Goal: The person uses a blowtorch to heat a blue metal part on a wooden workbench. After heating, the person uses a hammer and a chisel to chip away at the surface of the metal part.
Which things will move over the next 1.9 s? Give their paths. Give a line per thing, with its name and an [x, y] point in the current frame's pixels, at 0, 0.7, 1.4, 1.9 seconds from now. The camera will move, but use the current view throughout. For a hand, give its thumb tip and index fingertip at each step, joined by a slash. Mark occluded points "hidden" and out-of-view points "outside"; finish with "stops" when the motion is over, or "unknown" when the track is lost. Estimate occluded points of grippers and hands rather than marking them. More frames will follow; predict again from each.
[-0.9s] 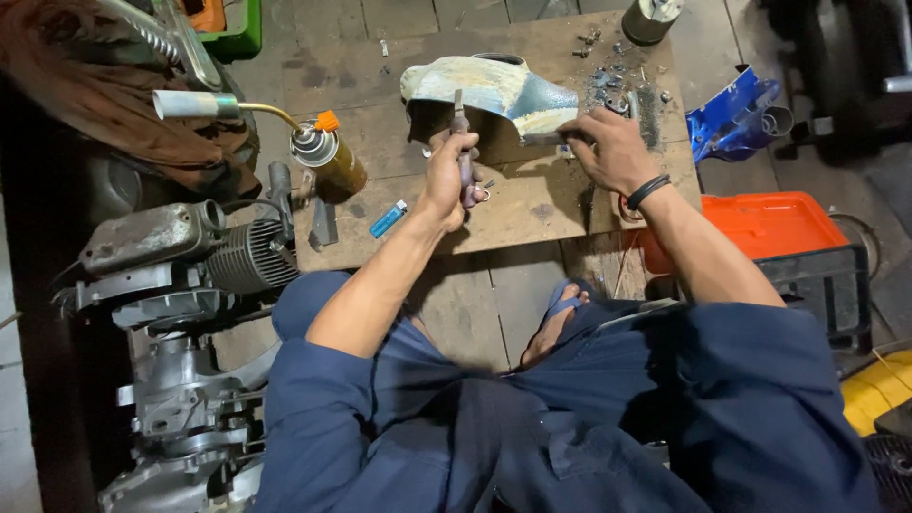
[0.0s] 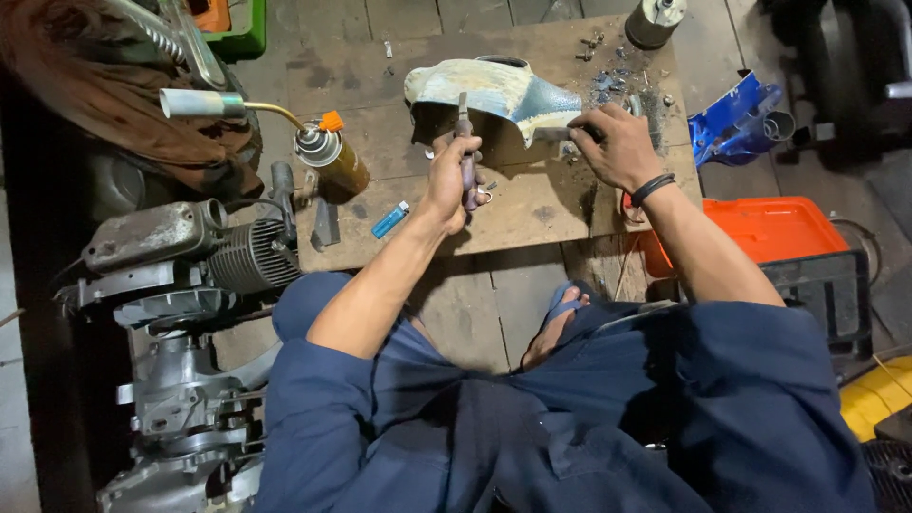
right hand: [579, 129]/[574, 125] [562, 133]/[561, 129] [561, 138]/[561, 133] [568, 128]/[567, 122]

